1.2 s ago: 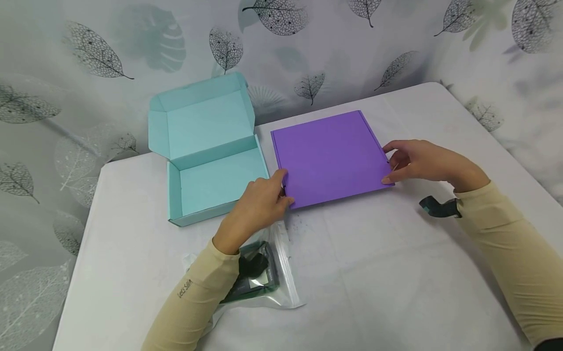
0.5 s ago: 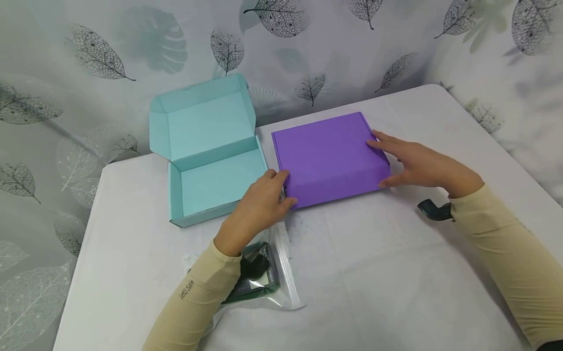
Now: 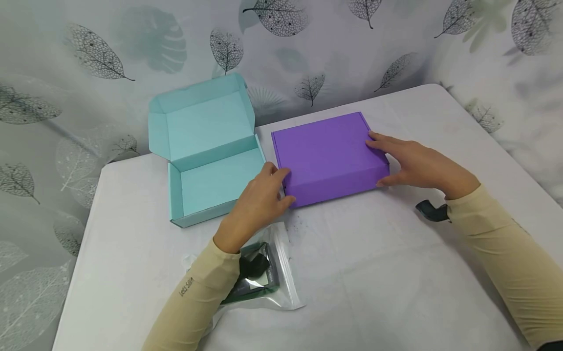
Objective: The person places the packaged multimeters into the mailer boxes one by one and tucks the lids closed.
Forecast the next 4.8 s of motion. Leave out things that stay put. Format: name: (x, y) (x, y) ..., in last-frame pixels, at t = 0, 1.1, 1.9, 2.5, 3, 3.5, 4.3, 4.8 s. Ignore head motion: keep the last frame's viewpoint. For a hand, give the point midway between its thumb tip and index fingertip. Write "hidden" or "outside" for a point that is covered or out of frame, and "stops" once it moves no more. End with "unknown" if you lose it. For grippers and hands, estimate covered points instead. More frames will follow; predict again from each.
purple mailer box: (330, 160) (330, 159) (329, 157) (327, 154) (326, 154) (326, 153) (326, 155) (310, 158)
left hand: (294, 186) (292, 183) (289, 181) (288, 184) (290, 183) (289, 185) (288, 184) (236, 169)
right hand: (375, 164) (375, 165) (373, 163) (373, 160) (373, 160) (373, 160) (372, 160) (320, 152)

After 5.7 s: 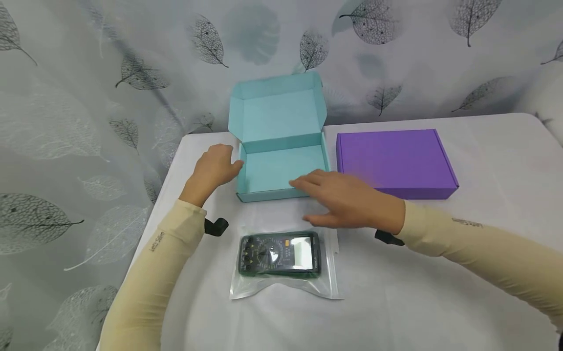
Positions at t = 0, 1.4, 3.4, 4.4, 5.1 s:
multimeter in clear plastic bag: (281, 255) (281, 255) (269, 154) (278, 158) (280, 164)
left hand: (239, 157) (242, 174) (239, 168) (240, 168) (242, 171)
right hand: (300, 203) (270, 254) (262, 155) (271, 158) (274, 167)

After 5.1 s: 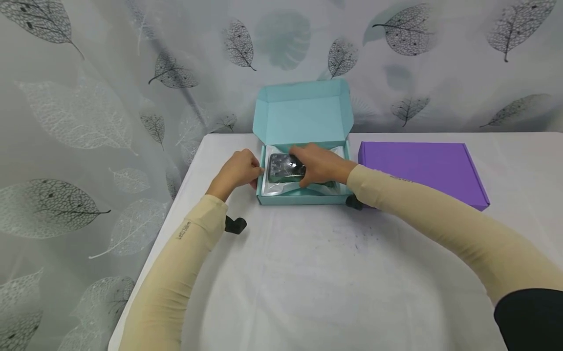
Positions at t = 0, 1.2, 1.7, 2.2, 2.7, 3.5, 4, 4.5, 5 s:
left hand: (265, 173) (258, 136) (256, 124) (259, 123) (259, 121) (261, 124) (260, 126) (261, 129) (261, 133)
right hand: (297, 171) (345, 108) (356, 109) (352, 113) (354, 113) (353, 117) (353, 120) (353, 123) (354, 126)

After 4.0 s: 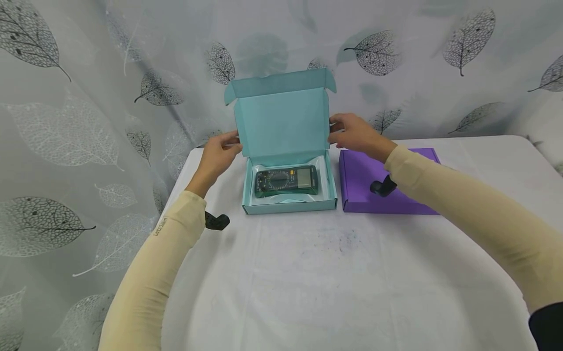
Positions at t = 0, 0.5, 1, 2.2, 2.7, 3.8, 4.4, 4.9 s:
teal mailer box: (285, 149) (285, 151) (285, 152) (285, 156) (285, 160) (286, 169) (286, 173) (286, 174)
left hand: (242, 138) (243, 141) (244, 145) (242, 151) (242, 155) (244, 163) stops
right hand: (328, 131) (329, 133) (330, 136) (331, 144) (335, 146) (336, 156) (336, 162) (334, 164)

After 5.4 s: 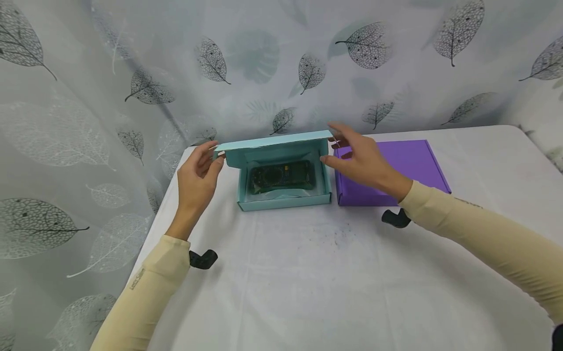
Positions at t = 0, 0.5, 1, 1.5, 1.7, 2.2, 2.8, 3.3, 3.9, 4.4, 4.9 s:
left hand: (222, 150) (219, 151) (221, 152) (220, 154) (220, 155) (222, 161) (224, 167) (229, 171) (231, 176) stops
right hand: (327, 141) (328, 135) (328, 139) (329, 142) (329, 143) (332, 153) (334, 160) (331, 163) (332, 168) (331, 169) (331, 172)

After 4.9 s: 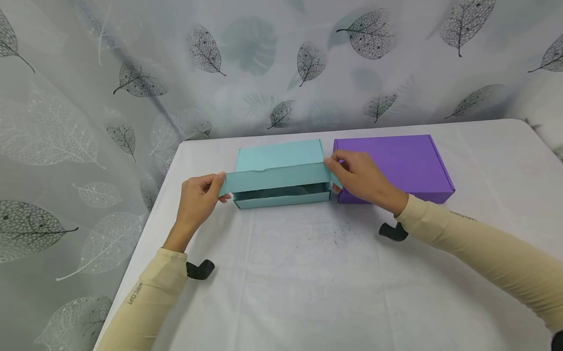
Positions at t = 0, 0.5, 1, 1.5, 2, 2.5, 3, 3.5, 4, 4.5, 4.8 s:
left hand: (229, 178) (230, 182) (231, 187) (231, 191) (234, 188) (233, 198) (238, 206) stops
right hand: (331, 170) (332, 172) (332, 175) (332, 176) (330, 180) (331, 188) (334, 199) (333, 205) stops

